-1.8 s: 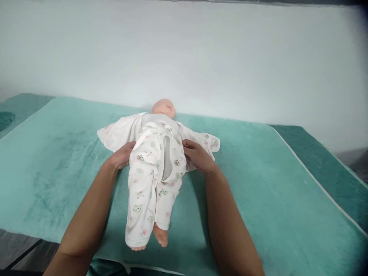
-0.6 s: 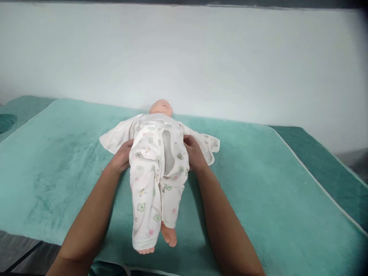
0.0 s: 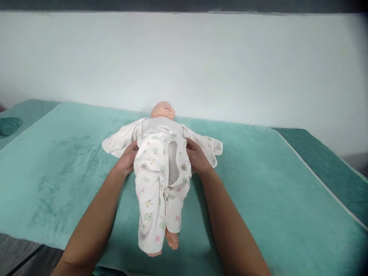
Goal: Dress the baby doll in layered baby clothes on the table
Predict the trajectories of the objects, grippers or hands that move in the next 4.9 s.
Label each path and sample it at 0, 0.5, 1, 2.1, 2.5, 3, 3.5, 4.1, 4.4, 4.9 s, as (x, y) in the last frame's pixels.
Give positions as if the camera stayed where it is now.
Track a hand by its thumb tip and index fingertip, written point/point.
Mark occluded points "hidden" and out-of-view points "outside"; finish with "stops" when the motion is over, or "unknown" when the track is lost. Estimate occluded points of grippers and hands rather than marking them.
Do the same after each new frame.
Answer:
white printed baby pants: (161, 181) (161, 185) (160, 186) (159, 182) (161, 176) (160, 176) (159, 178) (155, 185) (155, 195) (154, 202)
left hand: (150, 152)/(150, 141) (148, 149)/(149, 141) (144, 139)/(147, 136) (149, 127)/(147, 129) (144, 127)/(143, 128) (137, 130)/(137, 131) (144, 137)/(147, 128) (137, 167)/(142, 159) (135, 165)/(138, 158) (125, 165)/(130, 159)
right hand: (177, 147)/(176, 143) (178, 148)/(178, 145) (179, 144)/(179, 141) (171, 137)/(177, 139) (172, 126)/(175, 129) (171, 128)/(171, 132) (169, 135)/(165, 129) (164, 224)/(162, 202) (158, 239)/(149, 230) outside

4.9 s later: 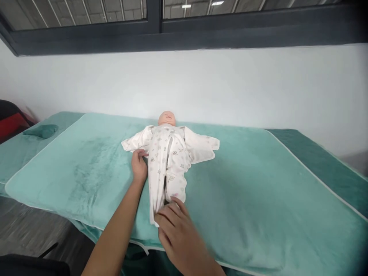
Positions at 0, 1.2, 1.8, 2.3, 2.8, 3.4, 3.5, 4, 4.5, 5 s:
white printed baby pants: (167, 169) (161, 172) (165, 168) (166, 167) (166, 170) (165, 181) stops
white printed baby shirt: (169, 138) (169, 138) (169, 138) (169, 138) (168, 141) (167, 144) (168, 145) (168, 148) (166, 149) (165, 150)
left hand: (141, 156)/(144, 152) (149, 158)/(153, 155) (151, 158)/(157, 156) (157, 161)/(158, 160) (150, 160)/(151, 163) (144, 175)/(148, 177) (137, 172)/(142, 169) (130, 158)/(127, 157) (127, 160)/(126, 160) (127, 162)/(124, 157)
right hand: (164, 225)/(154, 226) (188, 184)/(187, 190) (181, 160)/(180, 163) (177, 160)/(172, 156) (176, 168)/(177, 170) (187, 167)/(189, 174) (203, 158)/(202, 158) (204, 156)/(205, 156) (180, 167)/(178, 161) (182, 151)/(179, 151)

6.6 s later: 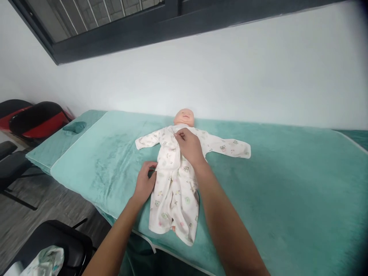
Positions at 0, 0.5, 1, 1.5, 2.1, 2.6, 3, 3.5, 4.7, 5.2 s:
left hand: (156, 172)/(158, 167) (150, 169)/(153, 165) (133, 144)/(136, 138) (174, 126)/(176, 126) (182, 123)/(185, 124) (184, 124)/(186, 125) (182, 123)/(187, 124) (181, 124)/(185, 123) (182, 127)/(185, 128) (181, 126)/(185, 127)
right hand: (176, 135)/(176, 138) (186, 136)/(186, 135) (190, 134)/(191, 133) (186, 132)/(188, 133) (190, 127)/(188, 126) (191, 127)/(188, 126) (190, 129)/(183, 127) (188, 131)/(181, 128) (186, 160)/(185, 155) (198, 150)/(199, 177)

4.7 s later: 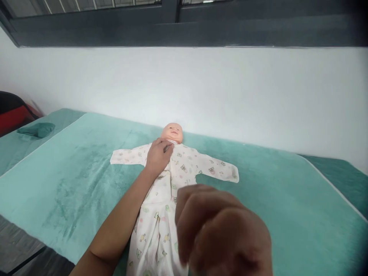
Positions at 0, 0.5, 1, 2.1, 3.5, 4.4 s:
left hand: (172, 146)/(175, 147) (171, 146)/(175, 147) (163, 145)/(166, 143) (170, 158)/(169, 160) (169, 158)/(170, 155) (168, 174)/(165, 175)

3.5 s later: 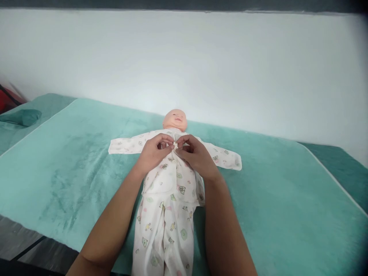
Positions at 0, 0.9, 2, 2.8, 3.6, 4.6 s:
left hand: (174, 146)/(174, 143) (175, 163)/(170, 165) (172, 162)/(169, 161) (173, 159)/(170, 157) (170, 164)/(170, 160) (142, 198)/(142, 192)
right hand: (176, 150)/(179, 145) (176, 165)/(182, 173) (171, 156)/(177, 167) (168, 166)/(175, 163) (173, 159)/(178, 160) (166, 197)/(160, 193)

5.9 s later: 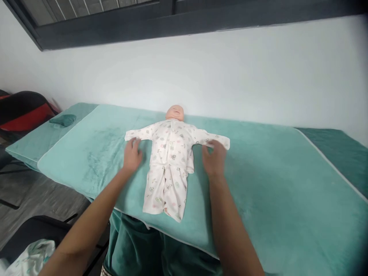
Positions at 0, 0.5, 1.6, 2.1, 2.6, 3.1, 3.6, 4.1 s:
white printed baby pants: (166, 188) (166, 188) (162, 187) (160, 183) (161, 186) (160, 187) (164, 188) (164, 188)
left hand: (141, 152)/(142, 141) (137, 141)/(132, 132) (130, 142)/(129, 136) (130, 142)/(130, 137) (130, 141)/(130, 137) (130, 141)/(129, 136) (129, 142)/(127, 134) unknown
right hand: (205, 146)/(207, 144) (215, 146)/(225, 142) (186, 232)/(174, 221) (158, 216)/(153, 207) (148, 217)/(143, 220) (173, 163)/(172, 163) (190, 146)/(189, 150) (190, 145)/(187, 146)

